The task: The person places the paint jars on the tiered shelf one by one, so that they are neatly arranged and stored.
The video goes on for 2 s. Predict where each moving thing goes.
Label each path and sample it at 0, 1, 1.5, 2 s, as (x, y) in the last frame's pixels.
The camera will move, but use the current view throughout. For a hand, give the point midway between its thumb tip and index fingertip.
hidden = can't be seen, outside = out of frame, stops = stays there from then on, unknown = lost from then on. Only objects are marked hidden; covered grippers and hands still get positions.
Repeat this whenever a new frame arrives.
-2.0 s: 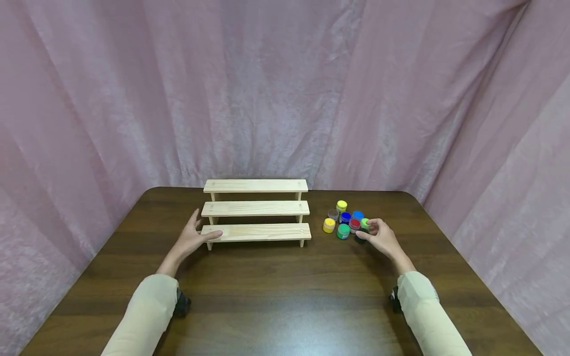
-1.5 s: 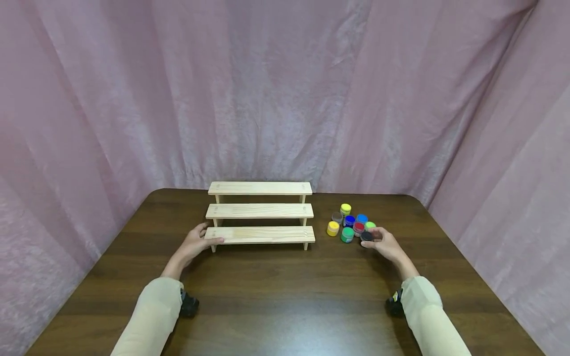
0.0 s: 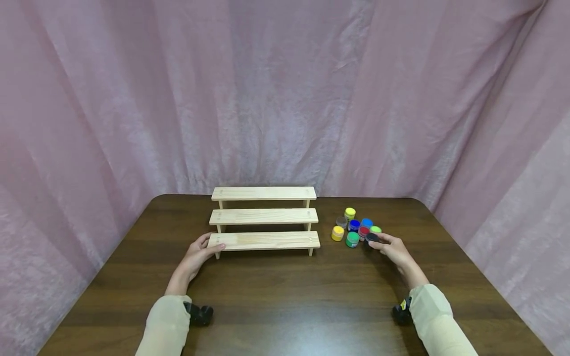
black paint jar: (371, 239) (361, 219) (352, 210) (345, 199)
right hand: (368, 237) (356, 216) (349, 205) (340, 195)

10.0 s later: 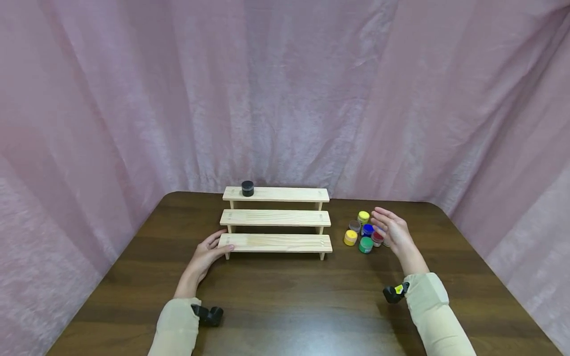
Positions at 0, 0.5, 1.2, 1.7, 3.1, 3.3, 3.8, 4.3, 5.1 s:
lime green paint jar: hidden (389, 239) (389, 239) (390, 239) (390, 239) (391, 238) (395, 234) (396, 227) (394, 218)
right hand: (373, 210) (392, 217) (395, 227) (391, 228) (385, 235) (386, 234) (391, 229) (392, 221) (390, 211)

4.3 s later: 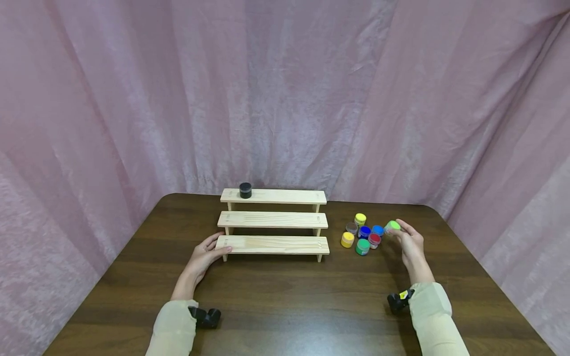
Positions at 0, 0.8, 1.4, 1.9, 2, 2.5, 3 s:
lime green paint jar: (393, 228) (390, 220) (386, 210) (379, 202) (376, 200) (361, 196) (345, 196)
right hand: (389, 223) (387, 213) (382, 205) (375, 197) (373, 194) (358, 192) (342, 190)

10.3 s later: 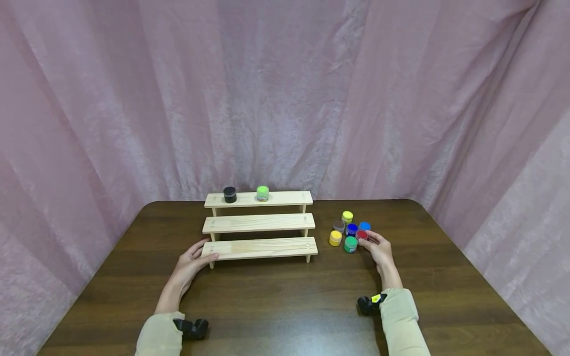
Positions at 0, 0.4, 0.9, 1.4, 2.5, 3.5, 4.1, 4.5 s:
red paint jar: (362, 236) (362, 237) (364, 236) (365, 235) (359, 224) (341, 212) (331, 206) (322, 200)
right hand: (359, 235) (358, 234) (360, 234) (363, 232) (360, 219) (341, 207) (331, 200) (322, 195)

